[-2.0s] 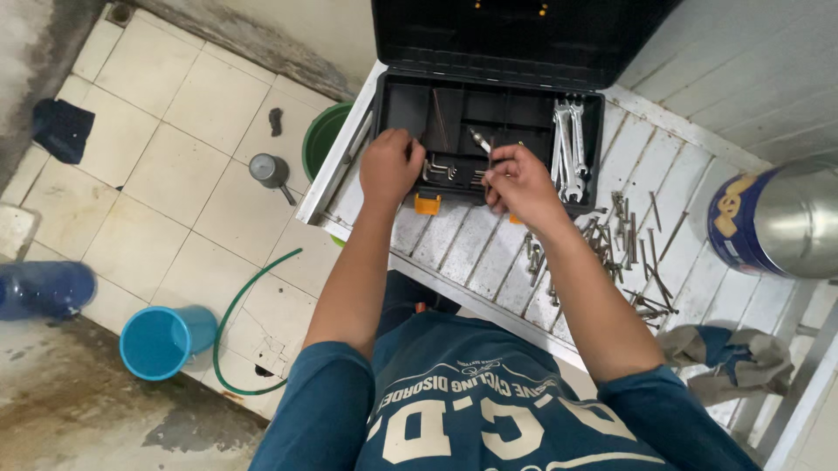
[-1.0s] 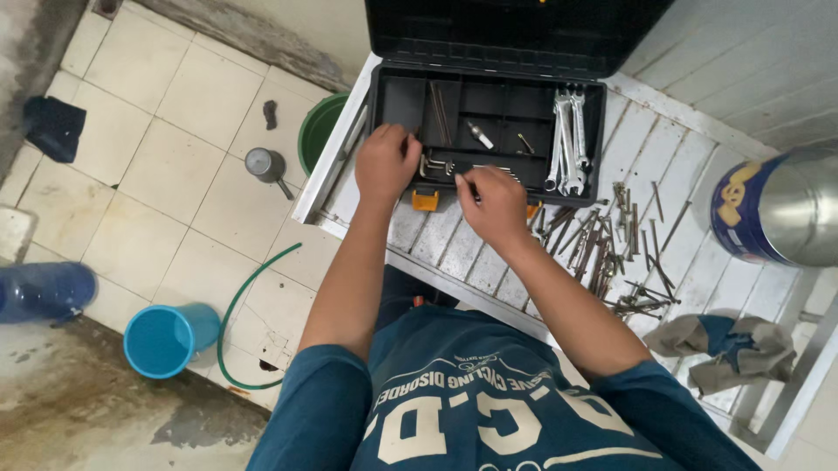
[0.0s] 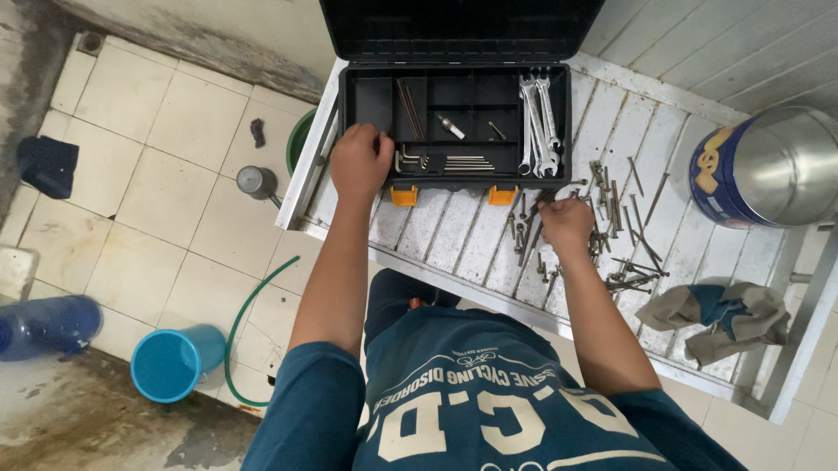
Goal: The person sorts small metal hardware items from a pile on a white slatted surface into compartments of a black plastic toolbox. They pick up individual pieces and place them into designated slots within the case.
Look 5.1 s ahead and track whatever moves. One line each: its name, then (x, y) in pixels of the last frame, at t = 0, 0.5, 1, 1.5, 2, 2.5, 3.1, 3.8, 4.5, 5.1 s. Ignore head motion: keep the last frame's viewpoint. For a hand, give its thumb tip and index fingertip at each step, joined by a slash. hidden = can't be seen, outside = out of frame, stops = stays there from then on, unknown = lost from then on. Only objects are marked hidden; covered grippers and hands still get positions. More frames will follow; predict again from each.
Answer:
long rusty nail: hidden (603, 212) (515, 168) (410, 91) (407, 102) (421, 111) (421, 111) (421, 111) hidden hidden
long rusty drill bit: hidden hidden hidden hidden hidden hidden hidden (571, 224) (392, 157) (393, 142)
left hand: (382, 134)/(374, 144) (384, 135)/(378, 142) (383, 136)/(375, 146) (381, 141)/(374, 147) (381, 140)/(375, 145) (386, 138)/(379, 147) (386, 137)/(379, 144) (372, 127)/(367, 141) (345, 134)/(356, 146) (350, 137)/(357, 147)
right hand: (540, 203)/(546, 214) (594, 198)/(596, 205) (511, 173)/(512, 161) (406, 102)/(410, 95) (406, 119)/(411, 111) (516, 224)/(518, 220) (535, 228)/(544, 243) (559, 212)/(563, 214) (399, 170)/(405, 169) (387, 166)/(387, 168)

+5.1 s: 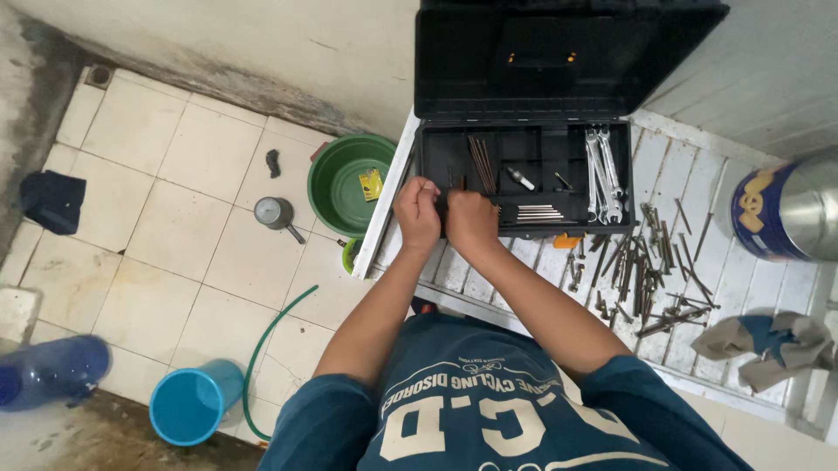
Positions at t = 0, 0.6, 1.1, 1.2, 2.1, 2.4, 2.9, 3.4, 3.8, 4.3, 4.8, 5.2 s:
dark rusty drill bit: hidden hidden hidden hidden (608, 241) (602, 237) (505, 206) (457, 198) stops
left hand: (427, 184)/(432, 193) (437, 186)/(438, 193) (464, 201)/(464, 211) (465, 204)/(464, 213) (453, 205)/(454, 212) (437, 201)/(443, 209) (425, 197)/(431, 209) (429, 201)/(431, 210) stops
right hand: (455, 208)/(454, 209) (577, 237)/(584, 242) (649, 251)/(651, 250) (646, 251)/(647, 248) (596, 248)/(616, 225) (589, 250)/(611, 220) (500, 228)/(511, 187) (458, 222)/(460, 187) (498, 227)/(501, 210) (617, 262)/(619, 261) (598, 252)/(605, 257) (637, 253)/(637, 254)

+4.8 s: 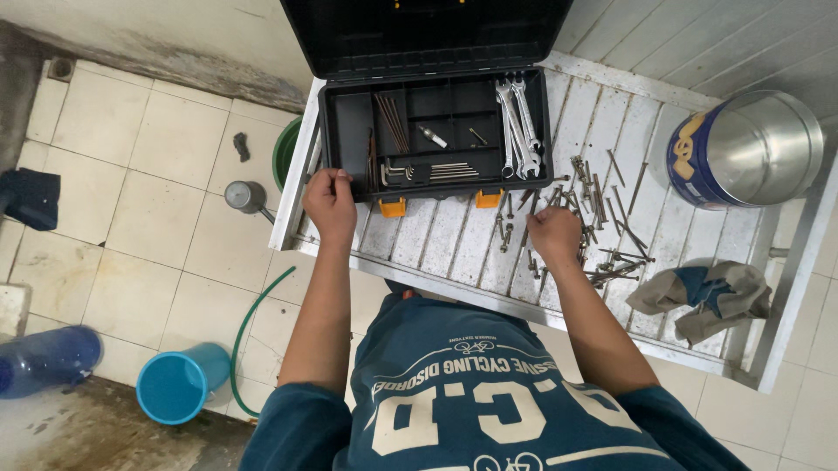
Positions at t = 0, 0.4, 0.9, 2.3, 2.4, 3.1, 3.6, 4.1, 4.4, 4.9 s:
thin dark drill bit: hidden (561, 216) (440, 199) (342, 148) stops
brown drill bit: hidden hidden hidden hidden hidden hidden hidden (572, 229) (508, 217) (396, 177)
right hand: (529, 217)/(536, 222) (557, 216)/(559, 216) (444, 188)/(436, 180) (397, 190)/(398, 184) (431, 206)/(431, 200) (568, 234)/(573, 233) (570, 237)/(576, 240) (565, 227)/(572, 227) (509, 213)/(508, 213) (386, 168)/(386, 165)

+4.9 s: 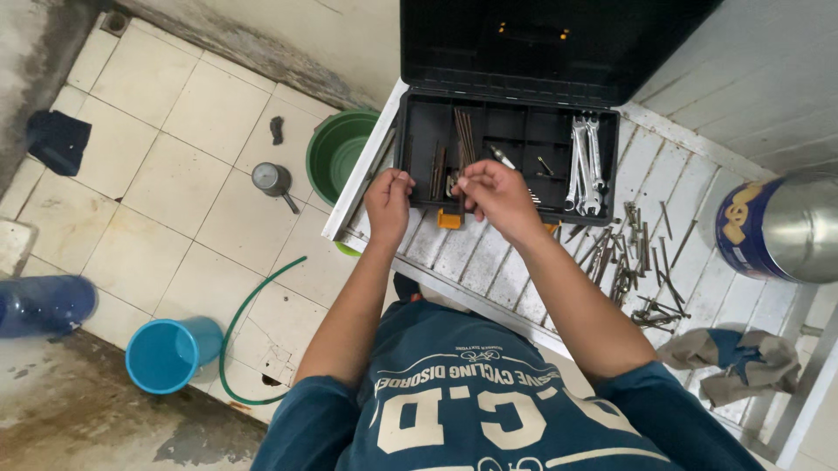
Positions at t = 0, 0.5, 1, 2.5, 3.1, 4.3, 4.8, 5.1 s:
brown drill bit: (462, 191) (429, 150) (436, 150) (429, 159) (429, 159) hidden hidden hidden
silver twist drill bit: hidden hidden hidden (636, 279) (505, 191) (419, 151) stops
left hand: (403, 174)/(411, 185) (406, 177)/(413, 188) (410, 178)/(415, 188) (417, 176)/(419, 184) (385, 170)/(391, 178) (399, 174)/(391, 168) (452, 179)/(451, 180) (451, 169)/(444, 180)
right hand: (464, 182)/(462, 179) (422, 160)/(429, 156) (427, 168)/(434, 165) (630, 267)/(633, 272) (504, 202)/(506, 188) (422, 178)/(423, 173) (598, 232)/(598, 232) (641, 260)/(640, 258)

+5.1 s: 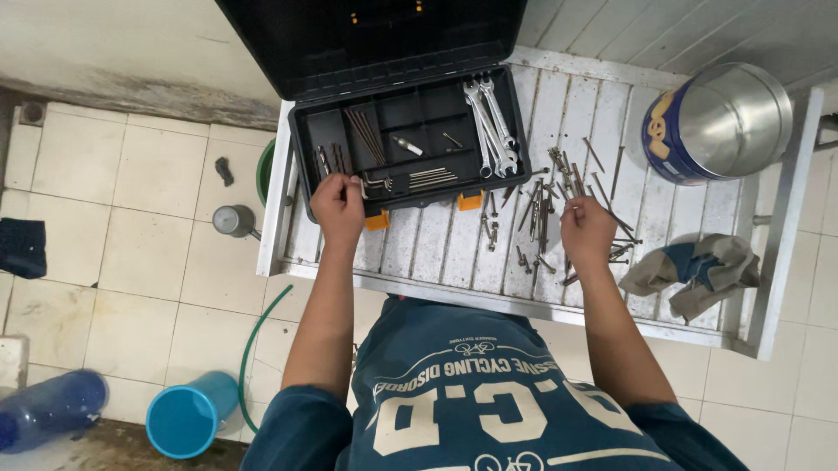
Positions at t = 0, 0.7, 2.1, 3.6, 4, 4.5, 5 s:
short dark drill bit: (507, 195) (504, 193) (331, 181) hidden hidden hidden hidden
slender rusty drill bit: hidden hidden hidden hidden (592, 198) (570, 165) (482, 161)
left hand: (353, 177)/(350, 190) (349, 177)/(344, 192) (280, 200)/(295, 203) (348, 177)/(358, 183) (345, 175)/(356, 181) (343, 175)/(354, 181) (284, 178)/(300, 182)
right hand: (569, 209)/(568, 207) (496, 202)/(512, 182) (322, 171)/(323, 161) (593, 196)/(593, 192) (585, 200)/(587, 199) (571, 185)/(567, 184) (481, 180)/(479, 176)

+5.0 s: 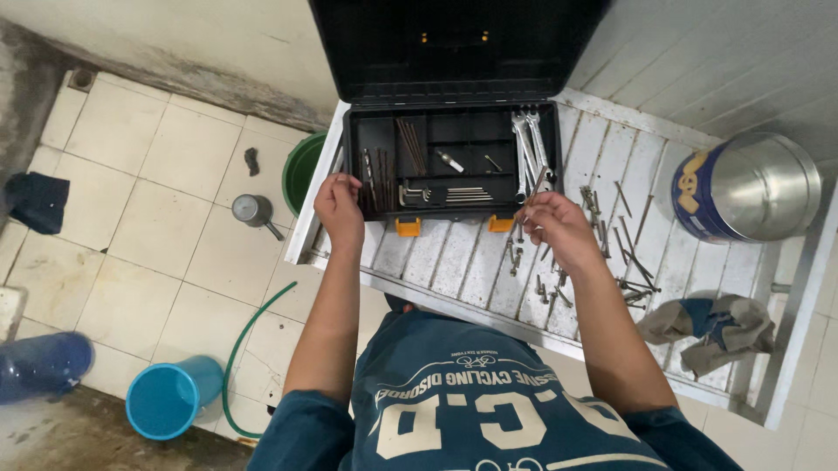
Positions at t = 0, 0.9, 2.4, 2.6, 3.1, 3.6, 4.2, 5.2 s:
slender rusty drill bit: (534, 191) (377, 162) hidden hidden hidden hidden hidden hidden
small dark drill bit: hidden hidden hidden (619, 248) (610, 217) (494, 186) (368, 162) hidden
left hand: (341, 178)/(356, 184) (347, 186)/(360, 195) (416, 182)/(423, 189) (417, 183)/(424, 190) (409, 183)/(418, 192) (338, 183)/(354, 192) (340, 188)/(353, 199) (368, 177)/(379, 183)
right hand: (530, 210)/(528, 205) (374, 189)/(382, 187) (614, 244)/(620, 247) (613, 244)/(616, 247) (611, 224)/(606, 226) (491, 200)/(495, 195) (372, 191)/(376, 188) (529, 201)/(537, 214)

